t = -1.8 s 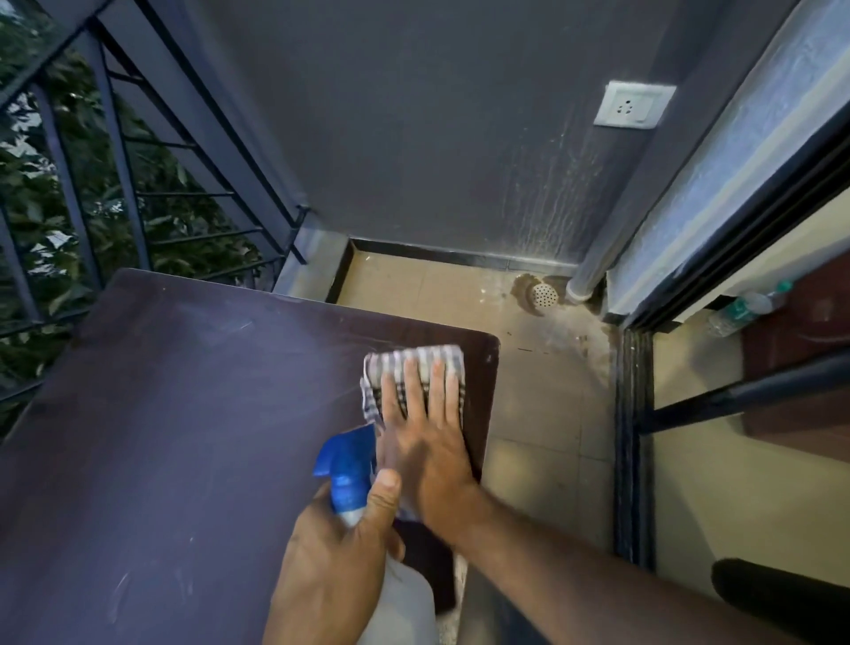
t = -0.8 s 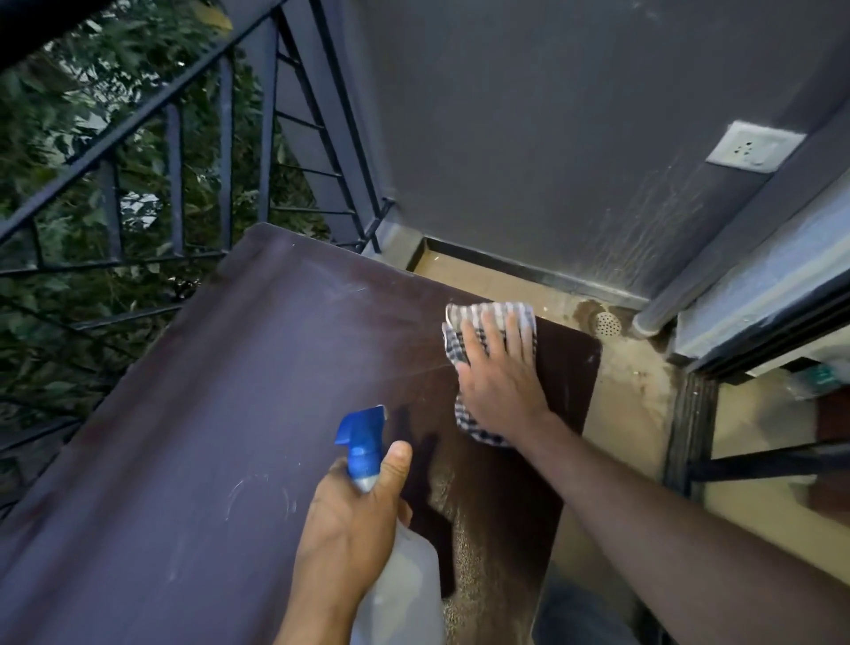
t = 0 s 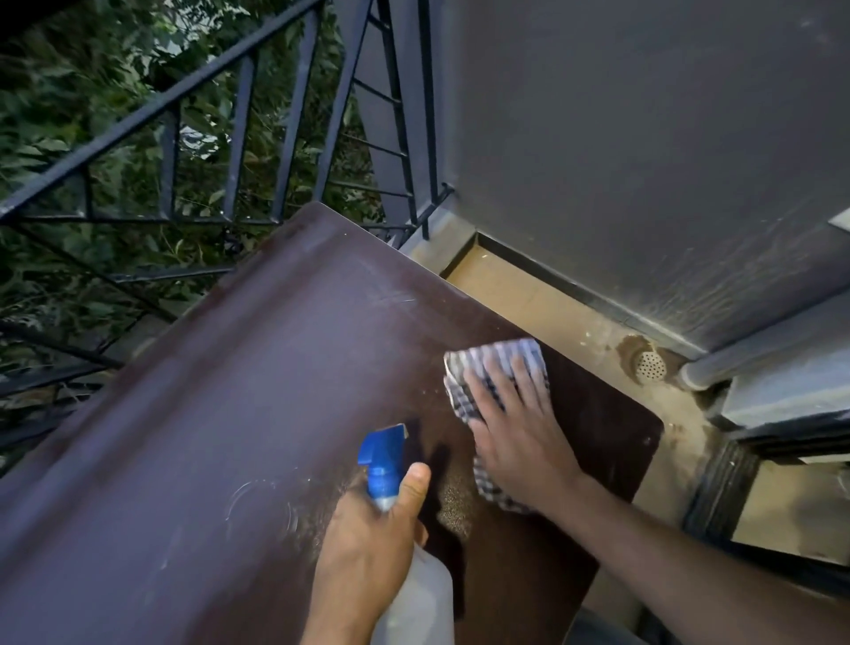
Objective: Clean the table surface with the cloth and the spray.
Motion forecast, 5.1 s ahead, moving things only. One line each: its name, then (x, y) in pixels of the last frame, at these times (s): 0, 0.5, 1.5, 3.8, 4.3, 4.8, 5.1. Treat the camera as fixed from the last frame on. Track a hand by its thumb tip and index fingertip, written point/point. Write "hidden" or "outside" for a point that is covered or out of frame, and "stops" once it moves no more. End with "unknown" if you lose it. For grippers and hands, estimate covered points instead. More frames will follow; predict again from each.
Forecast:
checkered cloth: (497, 396) (455, 462) (415, 488) hidden hidden (592, 438) (590, 480)
spray bottle with blue nozzle: (405, 559) (379, 571) outside hidden hidden outside (528, 618)
left hand: (409, 453)/(412, 500) (371, 461)/(382, 505) (246, 621)/outside unknown
right hand: (479, 420)/(478, 371) (452, 510)/(427, 449) (405, 518)/(394, 461) unknown

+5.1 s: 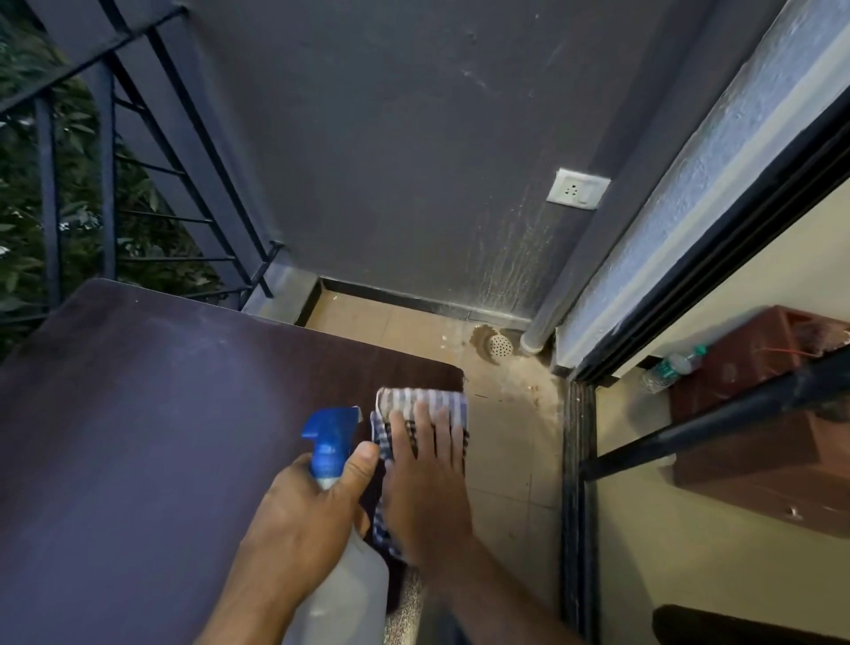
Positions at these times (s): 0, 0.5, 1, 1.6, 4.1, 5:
checkered cloth: (418, 436) (370, 358) (313, 405) (165, 338) outside outside
spray bottle with blue nozzle: (337, 552) (302, 525) (180, 497) (126, 500) outside hidden
left hand: (356, 429)/(355, 494) (310, 400)/(313, 451) (139, 391)/(171, 435) (73, 410)/(110, 450) unknown
right hand: (392, 469)/(404, 418) (347, 390)/(351, 337) (312, 440)/(284, 399) (171, 364)/(143, 334) outside outside

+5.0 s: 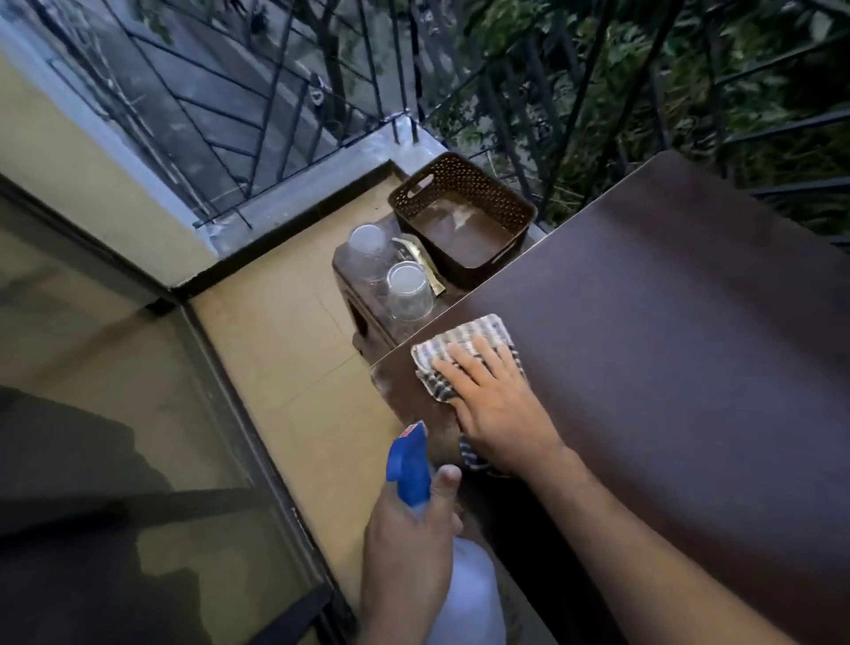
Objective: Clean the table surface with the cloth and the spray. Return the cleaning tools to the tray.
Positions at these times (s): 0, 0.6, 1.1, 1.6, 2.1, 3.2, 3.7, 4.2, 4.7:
checkered cloth: (467, 366) (387, 365) (509, 415) (494, 326) (503, 371) (518, 271) (487, 194) (464, 236) (468, 225)
spray bottle with blue nozzle: (445, 559) (422, 556) (412, 531) (413, 482) (427, 390) (426, 241) (433, 160) (434, 199) (429, 209)
left hand: (441, 452)/(442, 473) (399, 450)/(405, 470) (393, 432)/(399, 448) (407, 376)/(415, 409) (452, 297)/(434, 317) (478, 126)/(448, 178) (456, 104)/(455, 108) (449, 174)/(446, 170) (440, 193)/(440, 173)
right hand: (455, 400)/(442, 363) (383, 400)/(364, 365) (505, 450)/(483, 404) (474, 348)/(470, 310) (488, 407)/(483, 357) (533, 238)/(538, 231) (494, 176)/(507, 178) (468, 233)/(486, 232) (476, 234)/(507, 231)

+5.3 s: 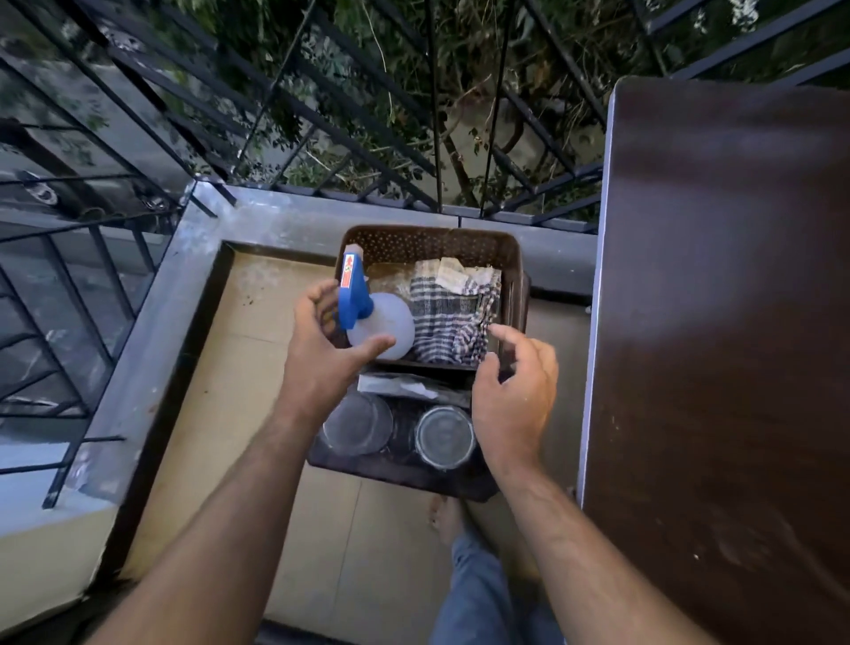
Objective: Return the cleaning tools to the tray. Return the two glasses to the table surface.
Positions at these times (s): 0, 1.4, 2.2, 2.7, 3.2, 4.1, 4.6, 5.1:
clear drinking glass: (356, 424) (348, 438) (686, 356) outside outside outside outside outside
clear drinking glass: (445, 436) (459, 436) outside outside outside outside outside outside
left hand: (388, 342)/(342, 291) (397, 450)/(335, 421) (809, 415)/(714, 319) outside outside outside outside outside
right hand: (493, 358)/(490, 326) (414, 449)/(479, 408) outside outside outside outside outside outside

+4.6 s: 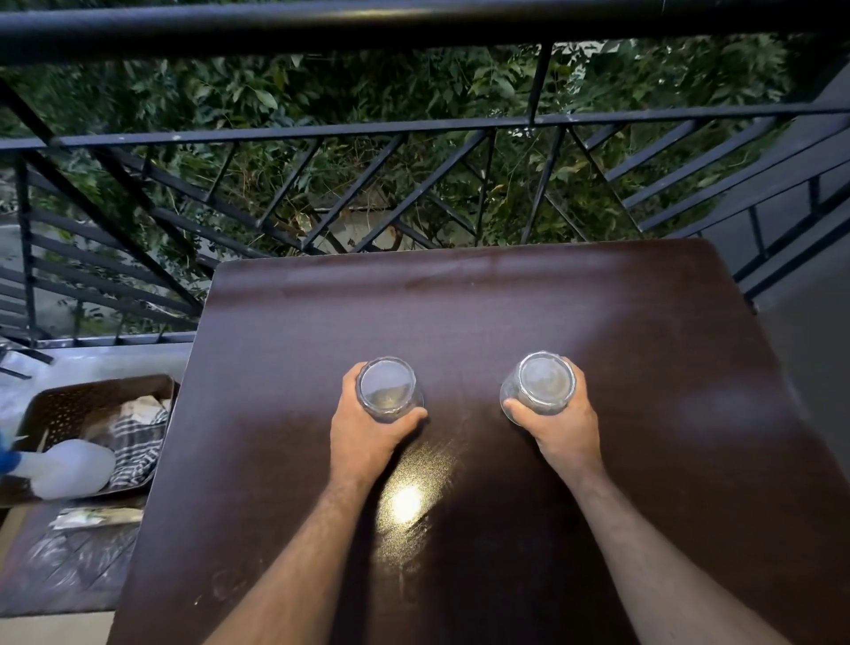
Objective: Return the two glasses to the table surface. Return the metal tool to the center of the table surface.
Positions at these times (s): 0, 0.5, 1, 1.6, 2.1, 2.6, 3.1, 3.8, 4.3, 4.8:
flat metal napkin holder: (97, 517) (97, 517) (97, 517) (97, 517) (97, 517) (84, 525) (6, 548) (191, 371) (443, 352) (460, 395)
left hand: (426, 415)/(373, 365) (386, 462)/(316, 394) (211, 479)/(189, 441) outside (38, 550)/(42, 517) (47, 544)/(57, 515) outside (193, 421)/(180, 379) (396, 433)/(345, 373) (418, 430)/(363, 364)
right hand: (505, 406)/(547, 360) (550, 418)/(598, 382) (406, 451)/(404, 456) (67, 457)/(79, 456) (120, 537)/(133, 501) (105, 535)/(106, 509) (22, 564)/(33, 528) (196, 405)/(223, 389) (439, 380)/(459, 383) (452, 425)/(473, 428)

